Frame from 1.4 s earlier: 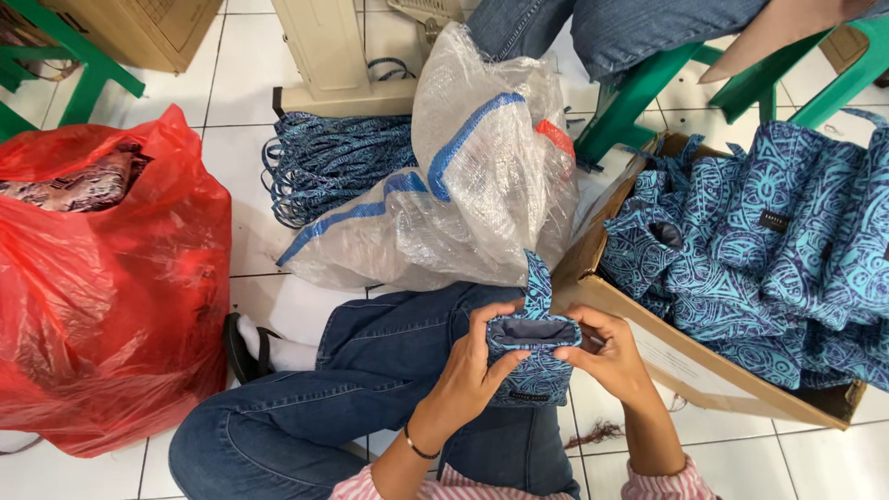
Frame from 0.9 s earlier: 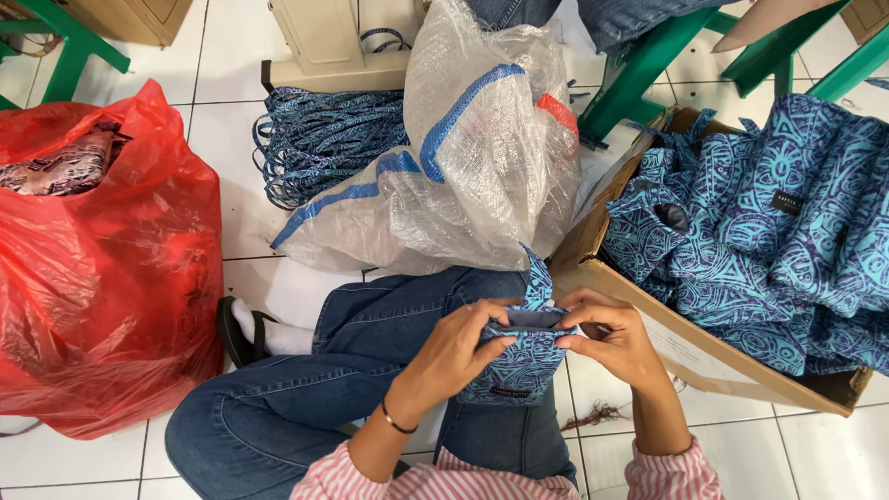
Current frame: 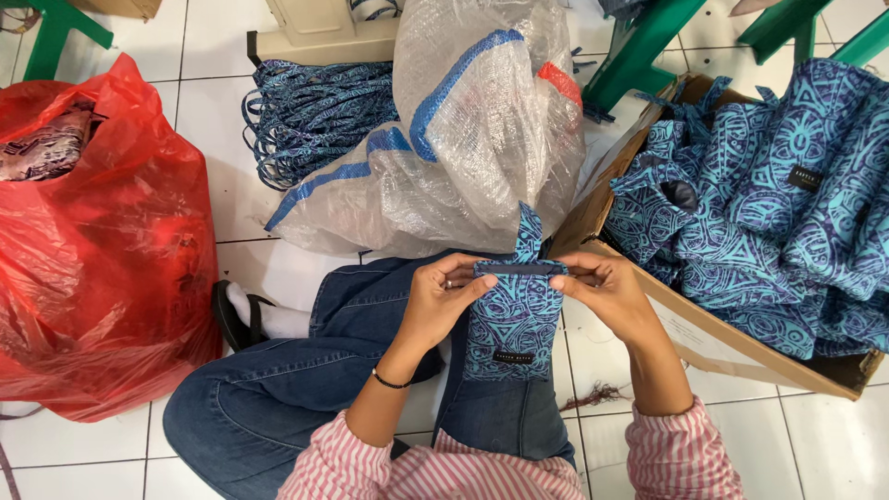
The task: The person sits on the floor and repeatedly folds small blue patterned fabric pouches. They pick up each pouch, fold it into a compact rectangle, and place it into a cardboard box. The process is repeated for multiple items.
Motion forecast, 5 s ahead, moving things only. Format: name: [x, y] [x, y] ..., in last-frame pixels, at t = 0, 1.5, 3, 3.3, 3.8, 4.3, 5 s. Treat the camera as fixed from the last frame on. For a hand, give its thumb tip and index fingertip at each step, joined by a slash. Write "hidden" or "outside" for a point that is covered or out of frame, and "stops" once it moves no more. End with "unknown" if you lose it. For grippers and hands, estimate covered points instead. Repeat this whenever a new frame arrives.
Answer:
left hand: [492, 280]/[491, 266] [502, 272]/[506, 259] [493, 265]/[498, 258] [495, 267]/[499, 261] [504, 281]/[498, 260] [511, 288]/[505, 258] [511, 313]/[500, 263]
right hand: [555, 284]/[551, 265] [533, 254]/[541, 241] [528, 318]/[510, 305] [522, 319]/[510, 308] [524, 322]/[512, 310] [523, 317]/[523, 303] [528, 311]/[523, 300]

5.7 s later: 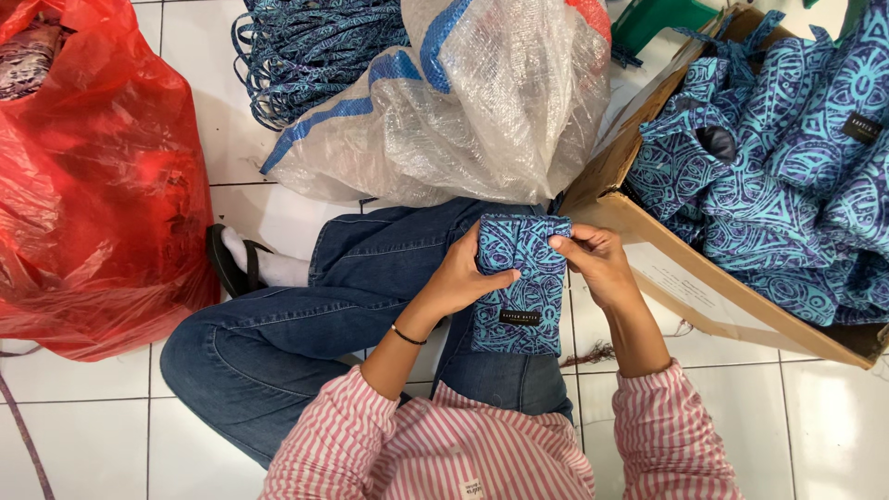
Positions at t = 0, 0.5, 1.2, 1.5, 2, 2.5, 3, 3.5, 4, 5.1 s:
left hand: [520, 275]/[512, 225] [525, 278]/[516, 231] [521, 280]/[516, 232] [520, 279]/[515, 235] [510, 306]/[481, 268] [500, 302]/[489, 279] [510, 324]/[483, 273] [516, 291]/[498, 263] [518, 282]/[507, 258] [512, 297]/[502, 275]
right hand: [554, 241]/[548, 242] [565, 225]/[552, 225] [537, 248]/[536, 217] [533, 273]/[532, 230] [533, 275]/[535, 233] [527, 273]/[532, 233] [528, 272]/[532, 235] [528, 273]/[532, 235] [606, 245]/[596, 234] [559, 313]/[560, 300]

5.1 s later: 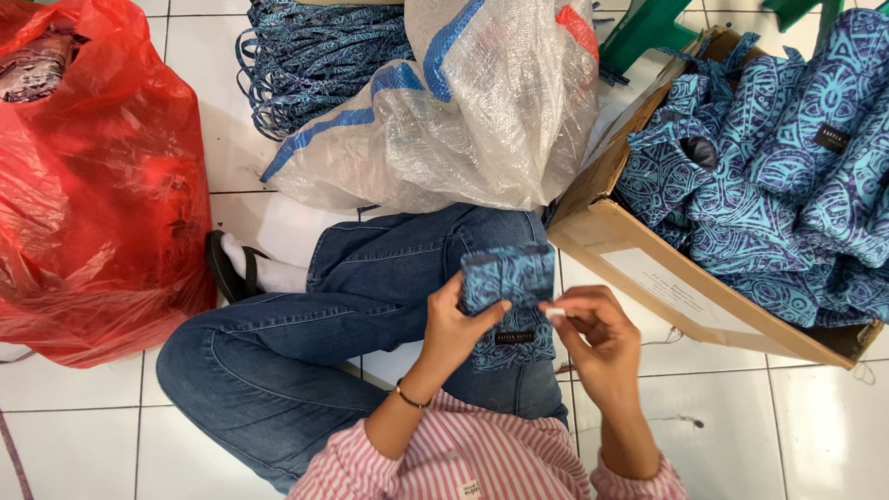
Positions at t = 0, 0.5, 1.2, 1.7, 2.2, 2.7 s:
small white chalk piece: [554, 314] [533, 283] [526, 276] [529, 276] [533, 280] [532, 284]
left hand: [508, 304]/[498, 282] [513, 288]/[502, 270] stops
right hand: [555, 319]/[555, 306] [531, 288]/[535, 274] [528, 277]/[533, 271] [530, 279]/[534, 269] [531, 285]/[535, 272] [529, 287]/[530, 276]

